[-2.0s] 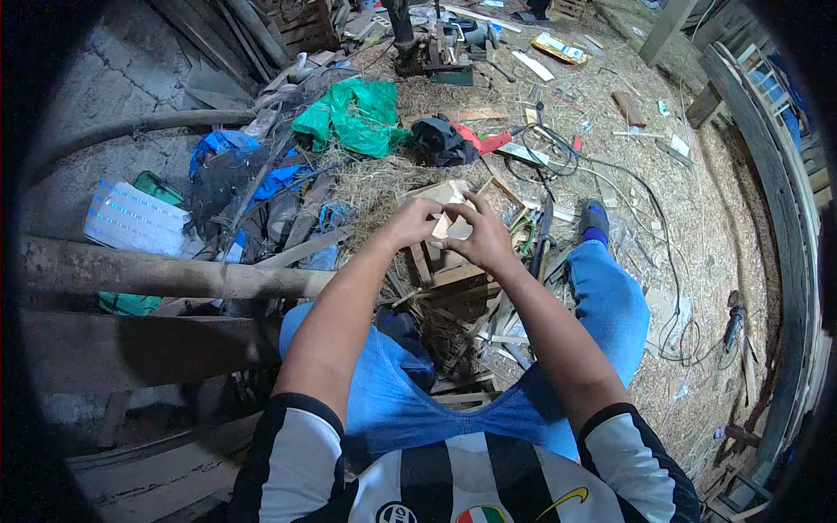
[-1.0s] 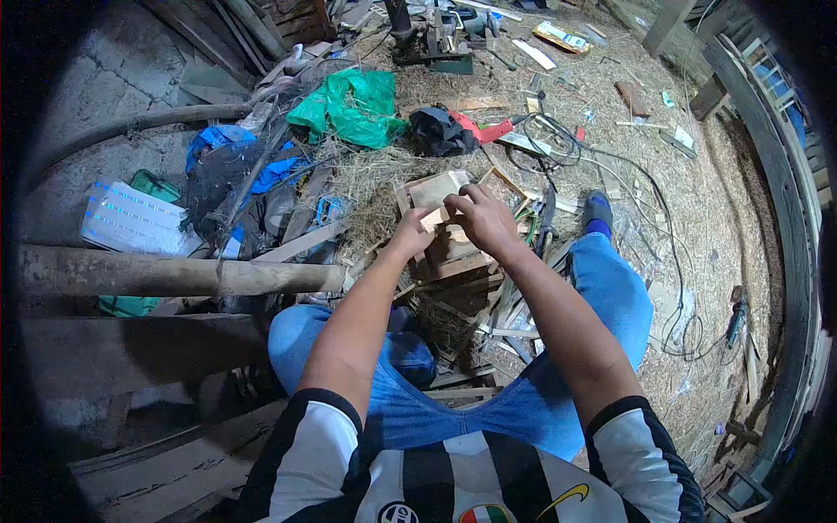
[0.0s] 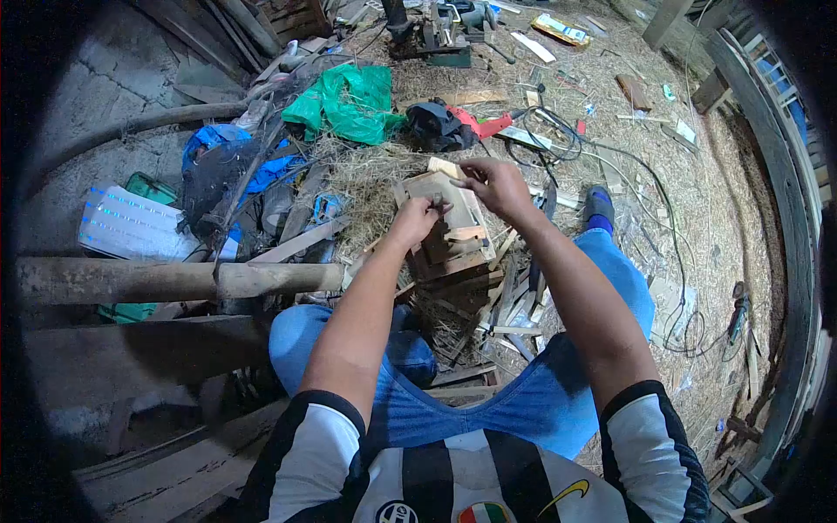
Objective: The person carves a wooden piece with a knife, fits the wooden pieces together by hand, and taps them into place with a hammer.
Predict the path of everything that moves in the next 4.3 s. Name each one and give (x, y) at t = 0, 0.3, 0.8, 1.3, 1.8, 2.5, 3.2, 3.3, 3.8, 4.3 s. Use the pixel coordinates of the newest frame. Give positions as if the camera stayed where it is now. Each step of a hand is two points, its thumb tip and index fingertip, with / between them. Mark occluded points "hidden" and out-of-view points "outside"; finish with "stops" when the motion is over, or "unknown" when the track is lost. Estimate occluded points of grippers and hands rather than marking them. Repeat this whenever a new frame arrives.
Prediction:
pale carved wooden piece: (446, 169) (449, 163) (426, 200) (447, 147) (464, 149) (457, 160) (428, 201) (427, 202) (426, 206) (424, 208)
short wooden stick: (438, 201) (438, 202) (431, 213) (447, 176) (461, 172) (456, 179) (435, 219) (435, 222) (435, 229) (434, 232)
left hand: (442, 210)/(441, 207) (438, 213)/(439, 210) (427, 212)/(436, 200) (453, 183)/(450, 189) (466, 179)/(471, 194) (466, 183)/(465, 189) (437, 213)/(438, 197) (435, 214)/(436, 200) stops
right hand: (459, 182)/(464, 165) (467, 175)/(469, 162) (450, 200)/(443, 191) (464, 158)/(459, 146) (484, 157)/(477, 156) (476, 168)/(467, 156) (451, 203)/(441, 193) stops

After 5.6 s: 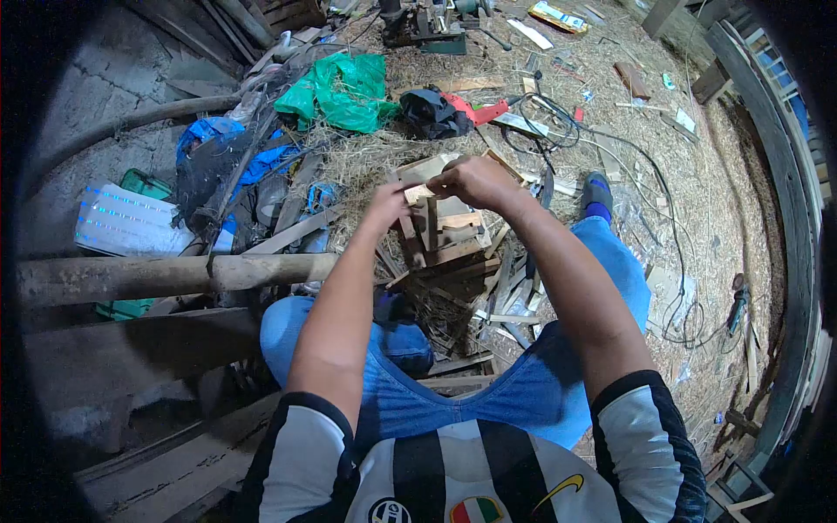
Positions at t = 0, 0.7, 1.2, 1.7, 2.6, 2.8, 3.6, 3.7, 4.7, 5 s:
pale carved wooden piece: (420, 194) (429, 189) (428, 190) (430, 189) (436, 182) stops
right hand: (446, 190)/(434, 184) (446, 186)/(436, 180) (448, 188)/(438, 181) (447, 184)/(447, 184) (468, 158)/(470, 140) (508, 158)/(516, 155) (503, 188)/(501, 190) (503, 188)/(502, 190) stops

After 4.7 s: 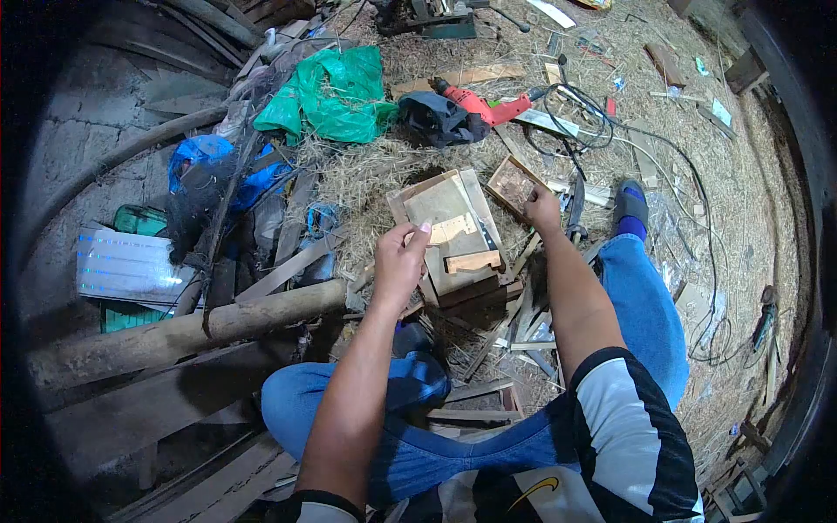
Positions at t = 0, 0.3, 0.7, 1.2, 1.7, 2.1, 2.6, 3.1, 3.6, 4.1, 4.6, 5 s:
small nail: hidden hidden hidden (439, 180) (421, 230) (421, 229) (423, 229) (424, 230) hidden hidden hidden hidden
right hand: (529, 201)/(532, 197) (526, 202)/(526, 198) (529, 187)/(534, 187) (442, 186)/(449, 184) (439, 232)/(442, 229) (438, 232)/(440, 226) (435, 238)/(434, 229) (445, 247)/(430, 234) (487, 213)/(488, 189) (560, 283)/(563, 283) (535, 270)/(545, 265) (564, 270)/(573, 279)

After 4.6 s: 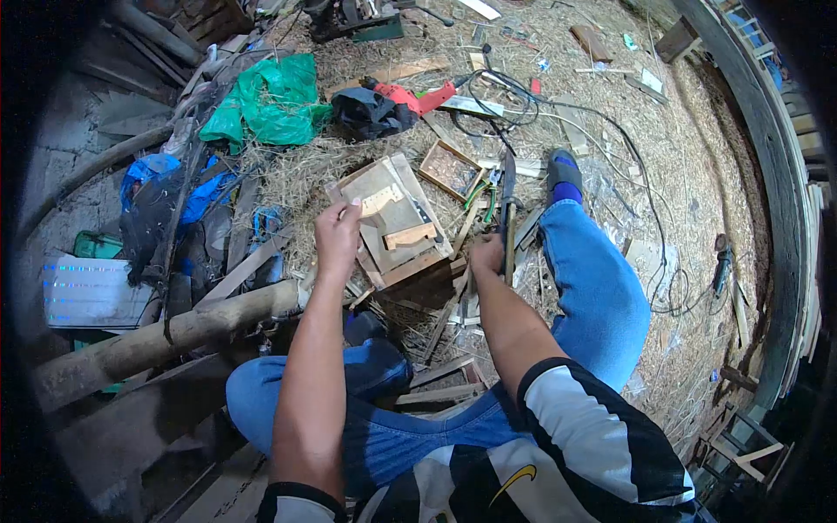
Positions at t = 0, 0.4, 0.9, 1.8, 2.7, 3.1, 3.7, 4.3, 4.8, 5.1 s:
claw hammer with wooden handle: hidden hidden (447, 149) (401, 233) (383, 229) (381, 226) (389, 231) (383, 234) stops
right hand: (474, 242)/(484, 237) (504, 240)/(515, 248) (449, 180)/(458, 162) (409, 269)/(417, 235) (414, 277)/(398, 237) (414, 278)/(396, 234) (424, 280)/(404, 237) (419, 280)/(400, 241) stops

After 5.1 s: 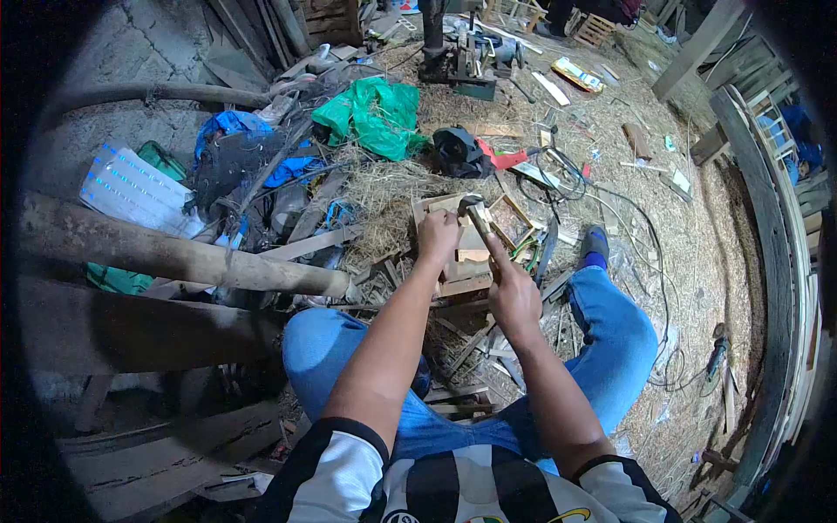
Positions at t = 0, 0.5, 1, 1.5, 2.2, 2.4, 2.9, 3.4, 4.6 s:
pale carved wooden piece: (466, 220) (467, 217) (468, 217) (463, 219) (460, 220) (459, 221) (461, 222) (453, 204) (480, 194)
short wooden stick: hidden hidden hidden hidden hidden hidden hidden (448, 243) (498, 236)
claw hammer with wooden handle: (481, 230) (486, 225) (492, 217) (485, 232) (487, 228) (489, 230) (487, 232) (523, 227) (565, 241)
left hand: (453, 213)/(452, 222) (450, 212)/(450, 219) (453, 214)/(452, 220) (454, 213)/(452, 219) (453, 211)/(452, 220) (451, 213)/(450, 224) (454, 212)/(451, 224) (438, 200)/(446, 214) (482, 213)/(484, 214)
right hand: (499, 270)/(495, 238) (501, 269)/(498, 232) (504, 265)/(502, 229) (507, 276)/(499, 232) (507, 279)/(498, 229) (506, 277)/(499, 227) (509, 276)/(499, 231) (503, 253)/(514, 254) (516, 256)/(526, 258)

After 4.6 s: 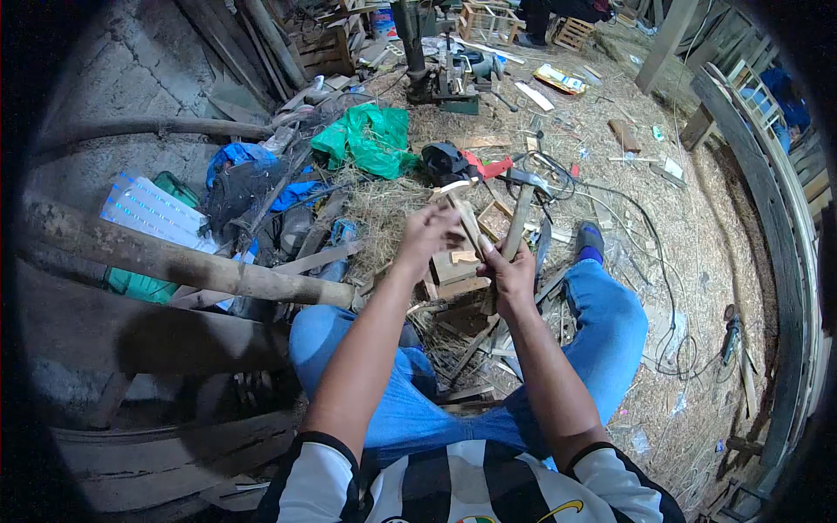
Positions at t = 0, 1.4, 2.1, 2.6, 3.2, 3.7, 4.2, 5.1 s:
pale carved wooden piece: (449, 191) (419, 201) hidden hidden (456, 247) (468, 243) stops
short wooden stick: (468, 226) (439, 222) (457, 249) (458, 231) (446, 236) (459, 228) (458, 242) (455, 249)
orange-tan carved wooden piece: (464, 256) (464, 256) hidden hidden (469, 259) (482, 216) (457, 227) (454, 226)
claw hammer with wooden handle: (519, 218) (519, 289) hidden hidden hidden (525, 313) stops
left hand: (450, 206)/(456, 209) (442, 217)/(445, 223) (455, 238)/(453, 250) (457, 231)/(452, 221) (449, 236)/(448, 230) (464, 232)/(458, 232) (455, 239)/(455, 231) (436, 212)/(444, 217)
right hand: (487, 242)/(497, 244) (510, 297)/(522, 294) (461, 256)/(458, 238) (456, 234)/(463, 227) (477, 266)/(480, 254) (493, 223)/(496, 211) (474, 224)/(469, 215) (473, 226)/(467, 217)

